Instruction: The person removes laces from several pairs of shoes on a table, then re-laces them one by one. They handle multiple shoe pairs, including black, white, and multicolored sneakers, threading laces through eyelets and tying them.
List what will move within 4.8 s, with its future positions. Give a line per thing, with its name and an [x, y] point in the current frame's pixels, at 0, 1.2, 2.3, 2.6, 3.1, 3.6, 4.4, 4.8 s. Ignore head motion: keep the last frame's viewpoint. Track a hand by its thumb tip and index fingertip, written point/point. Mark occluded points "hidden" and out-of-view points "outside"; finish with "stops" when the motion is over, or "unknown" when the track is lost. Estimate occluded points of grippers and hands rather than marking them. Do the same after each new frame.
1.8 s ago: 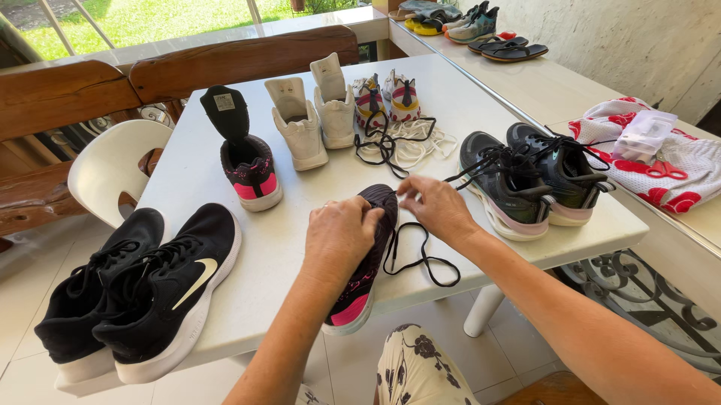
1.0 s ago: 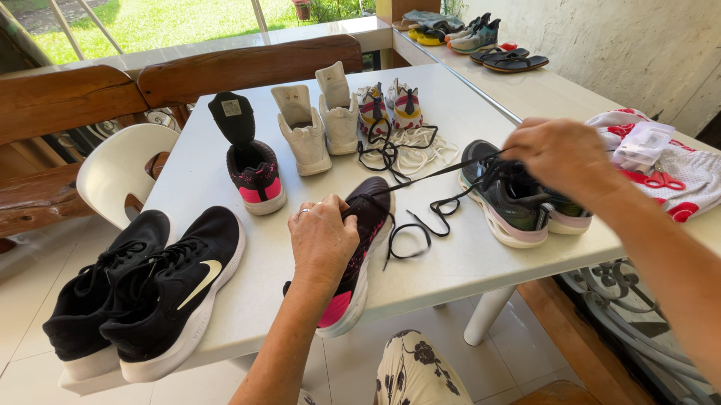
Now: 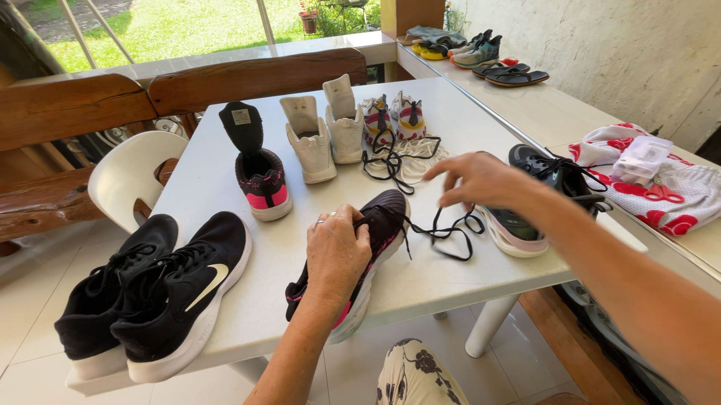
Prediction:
black and pink sneaker: [363, 261] [374, 268] [361, 266] [361, 262] [354, 263] [205, 142] [229, 158] [230, 155]
black and pink sneaker with raised tongue: [261, 179] [261, 179] [261, 179] [261, 179] [261, 179] [261, 179] [273, 168] [275, 159]
black shoelace: [448, 234] [442, 247] [463, 142] [372, 205] stops
left hand: [364, 225]/[356, 223] [392, 237]/[382, 240] [383, 243]/[367, 239] [368, 289]/[353, 250] [340, 324]/[334, 282] [221, 194]/[185, 173] [242, 180]/[218, 163] [246, 175]/[229, 166]
right hand: [446, 203]/[431, 181] [421, 233]/[423, 235] [425, 25]/[430, 24] [421, 171]/[414, 158] [433, 207]/[430, 209] [374, 121]/[376, 108] [272, 202]/[281, 167] [287, 180]/[290, 160]

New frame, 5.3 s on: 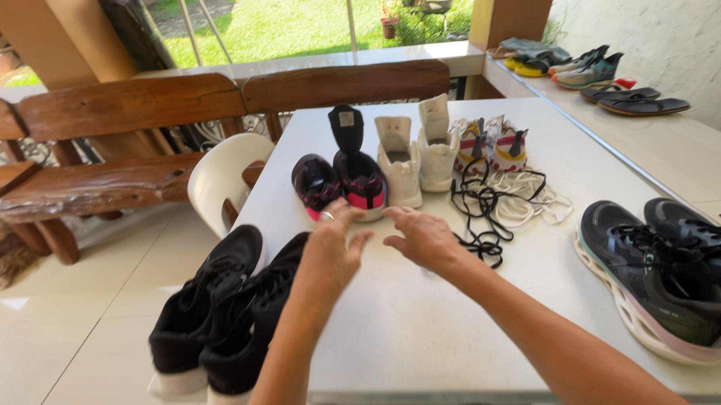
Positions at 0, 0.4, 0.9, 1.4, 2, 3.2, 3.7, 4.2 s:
left hand: [365, 236]/[355, 216] [241, 298]/[232, 284] [227, 308]/[208, 295] [332, 269]/[328, 240] [311, 187]/[314, 148] [189, 101]/[186, 62] [147, 99]/[156, 67] [80, 87]/[99, 59]
right hand: [385, 243]/[386, 211] [350, 306]/[348, 289] [256, 389]/[256, 339] [373, 246]/[372, 227] [330, 165]/[327, 146] [291, 89]/[299, 59] [204, 73]/[216, 40] [161, 101]/[188, 73]

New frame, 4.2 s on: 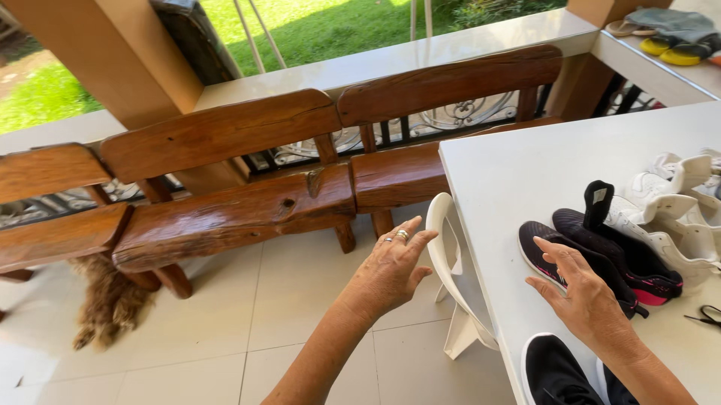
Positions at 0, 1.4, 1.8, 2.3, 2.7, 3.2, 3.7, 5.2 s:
left hand: [432, 271]/[433, 229] [420, 114]/[438, 94] [461, 84]/[482, 64] [521, 68]/[542, 51] [567, 49]/[589, 31] [649, 35]/[667, 20] [716, 50]/[719, 47] outside
right hand: [526, 278]/[537, 236] [451, 136]/[481, 115] [488, 99]/[520, 76] [544, 84]/[579, 59] [584, 87]/[628, 59] [621, 100]/[665, 78] [638, 142]/[677, 133] [638, 209]/[650, 217]

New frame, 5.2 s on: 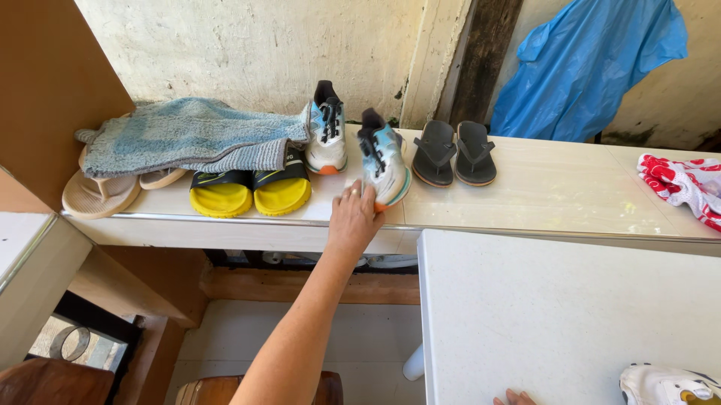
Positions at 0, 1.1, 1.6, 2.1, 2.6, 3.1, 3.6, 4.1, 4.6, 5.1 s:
blue and white dial sneaker: [383, 161] [390, 170] [405, 159] [437, 298] outside outside hidden hidden hidden outside
blue and white dial sneaker: [326, 129] [335, 134] [371, 154] [385, 310] outside hidden hidden hidden hidden outside
left hand: [381, 215]/[370, 191] [334, 171]/[339, 179] [395, 192]/[391, 199] outside outside unknown
right hand: outside/[487, 396] outside/[488, 403] outside/[491, 402] outside/[497, 391] outside unknown

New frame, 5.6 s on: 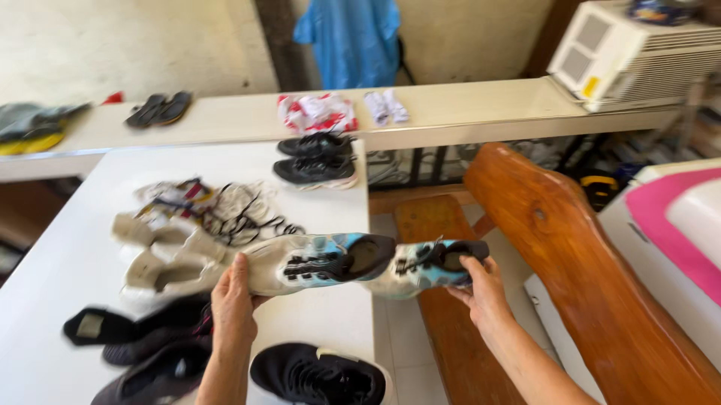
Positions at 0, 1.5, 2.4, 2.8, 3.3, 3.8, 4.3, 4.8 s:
blue and white dial sneaker: [426, 268] [309, 251] [336, 246] [355, 242] [363, 249] stops
blue and white dial sneaker: [315, 262] [307, 300] [317, 308] stops
left hand: [239, 254]/[259, 257] [309, 274]/[287, 269] [347, 260]/[326, 246] [360, 259]/[346, 245] [357, 257]/[352, 258] [366, 249]/[350, 250] [387, 253]/[389, 239] [400, 256]/[402, 241]
right hand: [463, 253]/[466, 247] [327, 254]/[313, 238] [361, 242]/[353, 232] [374, 238]/[360, 225] [370, 245]/[357, 238] [371, 233]/[361, 234] [379, 233]/[370, 231] [387, 234]/[380, 230]

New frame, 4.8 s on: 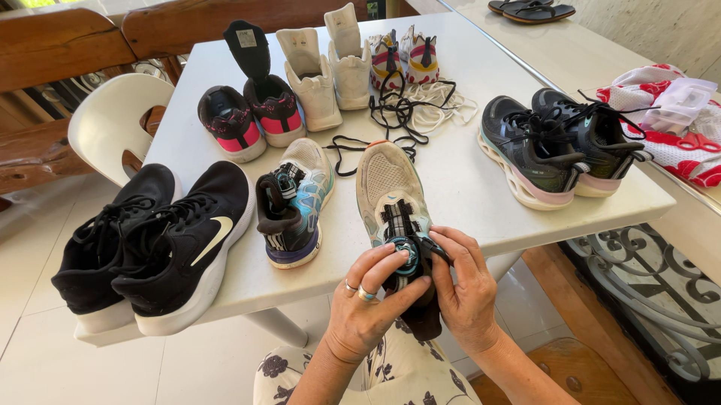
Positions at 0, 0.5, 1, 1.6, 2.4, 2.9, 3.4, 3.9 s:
blue and white dial sneaker: [400, 231] [411, 229] [429, 240] [418, 238] [437, 199] stops
blue and white dial sneaker: [293, 202] [293, 202] [293, 202] [293, 202] [324, 230] [335, 239] [335, 230] [361, 236]
left hand: [405, 293]/[425, 279] [405, 262]/[388, 225] [421, 267]/[416, 244] [405, 232]/[391, 212] [333, 296]/[326, 268] [318, 234]/[325, 223] [319, 257]/[306, 219] [335, 274]/[323, 232]
right hand: [436, 253]/[435, 234] [445, 250]/[439, 223] [456, 254]/[455, 226] [441, 237]/[430, 208] [336, 250]/[346, 222] [335, 262]/[351, 228] [365, 253]/[360, 234] [373, 267]/[362, 232]

